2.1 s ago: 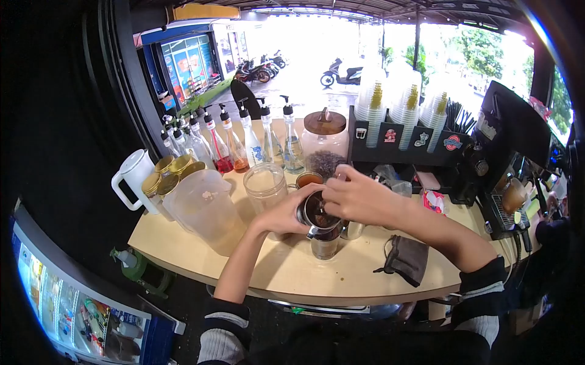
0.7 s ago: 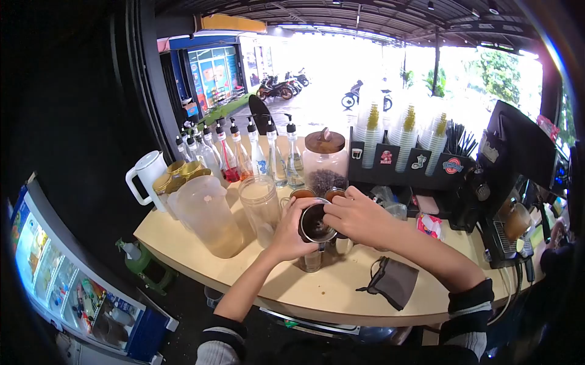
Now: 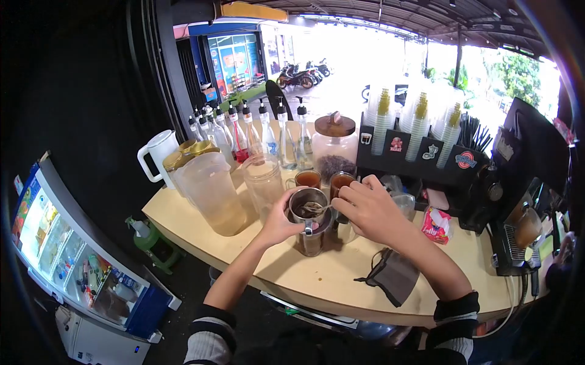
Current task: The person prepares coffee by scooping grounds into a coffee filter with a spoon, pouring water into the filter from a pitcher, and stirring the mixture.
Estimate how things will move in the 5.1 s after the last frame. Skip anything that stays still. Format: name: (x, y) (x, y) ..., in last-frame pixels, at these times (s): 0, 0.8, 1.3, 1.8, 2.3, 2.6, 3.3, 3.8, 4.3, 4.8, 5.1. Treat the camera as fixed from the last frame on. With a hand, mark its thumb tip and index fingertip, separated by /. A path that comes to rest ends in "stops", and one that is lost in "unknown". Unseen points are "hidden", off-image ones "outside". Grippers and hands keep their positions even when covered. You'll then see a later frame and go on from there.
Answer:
metal spoon: (324, 207) (315, 190) (284, 192) (279, 195) (280, 197) (280, 196) (279, 195) (281, 195) (278, 195) (265, 186) (256, 187)
small steel pitcher: (345, 230) (345, 223) (344, 218) (355, 209) (336, 175) (325, 170) (321, 172) (320, 174) (322, 175) (322, 171) (313, 170)
left hand: (315, 227)/(307, 188) (309, 208)/(307, 193) (284, 191)/(286, 188) (270, 191)/(278, 192) (273, 193)/(280, 194) (272, 193)/(279, 194) (272, 192)/(279, 194) (273, 193)/(280, 193) (270, 192)/(277, 194) (256, 184)/(264, 183) (247, 186)/(255, 185)
right hand: (351, 214)/(340, 205) (310, 193)/(313, 186) (364, 220)/(367, 217) (375, 202)/(374, 210) (355, 165)/(366, 165) (340, 163)/(351, 159) (333, 165)/(345, 164) (331, 170)/(342, 167) (332, 171)/(344, 169) (332, 166)/(344, 164) (324, 163)/(335, 160)

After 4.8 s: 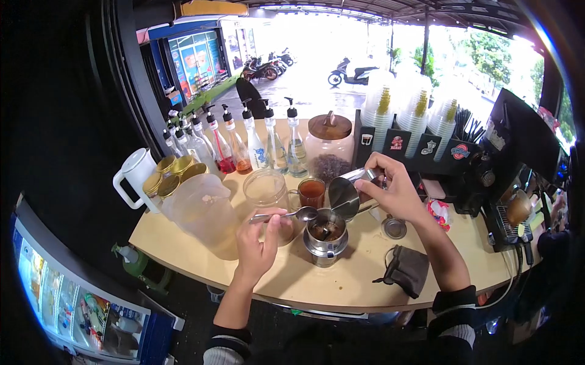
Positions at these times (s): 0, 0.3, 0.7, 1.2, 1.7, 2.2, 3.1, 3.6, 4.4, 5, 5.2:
steel drip coffee filter: (325, 233) (325, 233) (325, 233) (325, 233) (325, 233) (325, 233) (325, 233) (327, 230) (328, 231) (327, 212) (333, 206)
metal spoon: (285, 215) (276, 219) (274, 221) (279, 226) (289, 223) (301, 225) (327, 224) (338, 229) (344, 229) (338, 231) (349, 215)
small steel pitcher: (350, 194) (341, 193) (348, 187) (345, 193) (364, 192) (371, 222) (354, 237) stops
left hand: (276, 216)/(282, 212) (266, 220)/(273, 215) (264, 222)/(271, 218) (269, 225)/(275, 222) (278, 224)/(283, 220) (294, 226)/(298, 220) (330, 241)/(332, 231) (339, 252)/(323, 251) (325, 244)/(329, 248) (315, 230)/(322, 240) (315, 224)/(321, 234)
right hand: (357, 186)/(369, 181) (348, 182)/(360, 179) (356, 178)/(366, 170) (351, 184)/(364, 181) (375, 181)/(389, 178) (383, 210)/(388, 212) (336, 239)/(327, 218) (344, 233)/(342, 227) (348, 229)/(348, 225) (347, 239)/(341, 232) (358, 223)/(354, 215)

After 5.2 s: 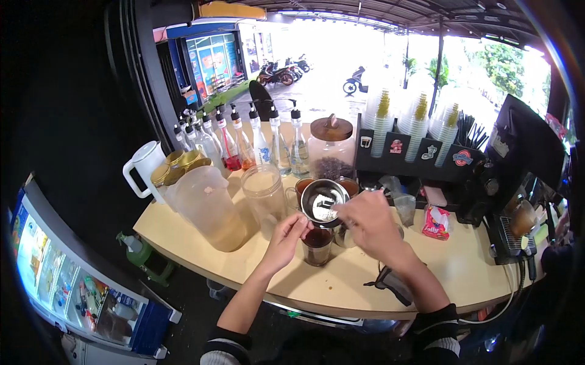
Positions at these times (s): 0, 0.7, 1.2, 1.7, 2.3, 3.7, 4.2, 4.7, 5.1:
steel drip coffee filter: (324, 202) (315, 196) (313, 193) (311, 198) (308, 201) (309, 212) (310, 210) (312, 205) (310, 205)
metal spoon: (335, 209) (320, 204) (329, 203) (320, 198) (338, 204) (377, 255) stops
small steel pitcher: (343, 235) (343, 235) (343, 235) (343, 235) (343, 235) (352, 227) (369, 213) (354, 195) (351, 191)
left hand: (303, 218)/(310, 229) (292, 211)/(298, 219) (290, 207)/(293, 215) (289, 214)/(292, 220) (287, 211)/(292, 219) (288, 220)/(294, 228) (298, 229)/(297, 228) (304, 225)/(303, 226) (301, 226)/(302, 227)
right hand: (344, 218)/(338, 208) (325, 217)/(323, 209) (340, 210)/(334, 210) (332, 202)/(328, 202) (361, 201)/(355, 200) (370, 225)/(369, 229) (385, 201)/(393, 206) (364, 185)/(377, 186) (357, 180)/(373, 180)

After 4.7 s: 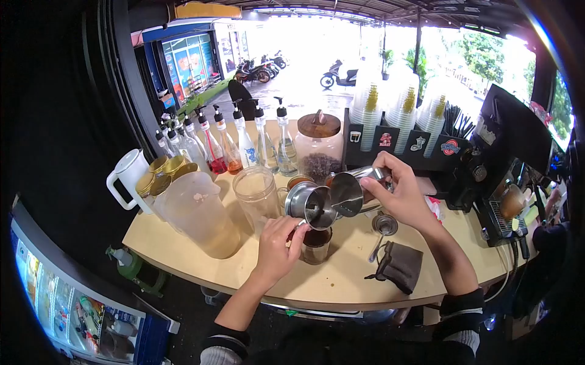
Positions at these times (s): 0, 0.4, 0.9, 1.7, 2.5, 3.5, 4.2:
steel drip coffee filter: (311, 205) (308, 206) (313, 208) (316, 211) (322, 208) (328, 217) (324, 226)
small steel pitcher: (353, 192) (350, 188) (346, 180) (341, 170) (365, 221) (356, 225) (355, 225)
left hand: (305, 226)/(304, 227) (302, 227)/(303, 228) (301, 225)/(303, 226) (300, 221)/(305, 227) (290, 217)/(297, 224) (290, 219)/(299, 229) (290, 231)/(293, 228)
right hand: (364, 182)/(376, 182) (358, 177)/(373, 176) (352, 170)/(363, 163) (345, 159)/(358, 152) (380, 207)/(385, 211) (372, 217)/(375, 224) (374, 218)/(374, 221)

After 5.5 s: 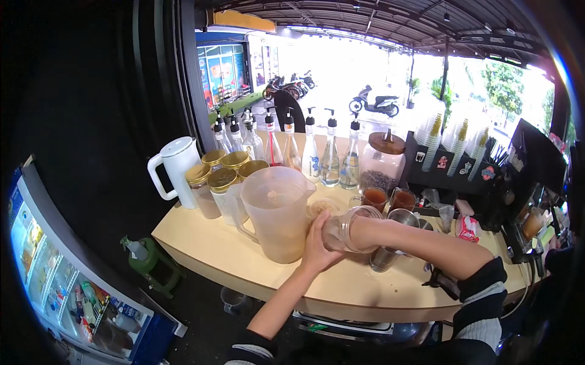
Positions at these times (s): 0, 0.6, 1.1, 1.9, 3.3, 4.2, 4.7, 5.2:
clear plastic coffee grounds jar: (348, 231) (350, 230) (346, 226) (345, 222) (336, 214) stops
white plastic spoon: hidden hidden hidden (353, 224) (434, 216) (425, 210) (421, 209) (427, 209)
right hand: (346, 241)/(347, 241) (343, 240)/(338, 237) (348, 234)/(345, 231) (364, 223)/(359, 222) (446, 221)/(442, 215) (435, 216)/(432, 208) (432, 216)/(430, 208) (437, 219)/(435, 210)

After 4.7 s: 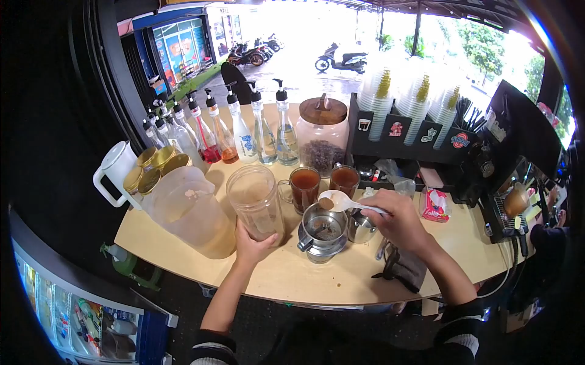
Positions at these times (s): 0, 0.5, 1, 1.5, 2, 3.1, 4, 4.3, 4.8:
small steel pitcher: (361, 227) (361, 227) (361, 227) (361, 227) (361, 227) (363, 223) (362, 232) (374, 229) (388, 211)
white plastic spoon: (349, 203) (358, 202) (355, 222) (357, 216) (256, 174) hidden hidden hidden hidden
left hand: (277, 234)/(250, 208) (276, 234)/(250, 208) (276, 234)/(250, 209) (275, 236)/(248, 209) (273, 235)/(232, 209) (339, 249)/(300, 209) (332, 247)/(308, 210) (332, 247)/(310, 209) (332, 248)/(314, 211)
right hand: (366, 211)/(362, 201) (374, 214)/(371, 204) (376, 233)/(371, 222) (374, 229)/(370, 217) (283, 174)/(271, 168) (393, 231)/(391, 223) (387, 241)/(384, 243) (398, 228)/(397, 233) (412, 196)/(417, 201)

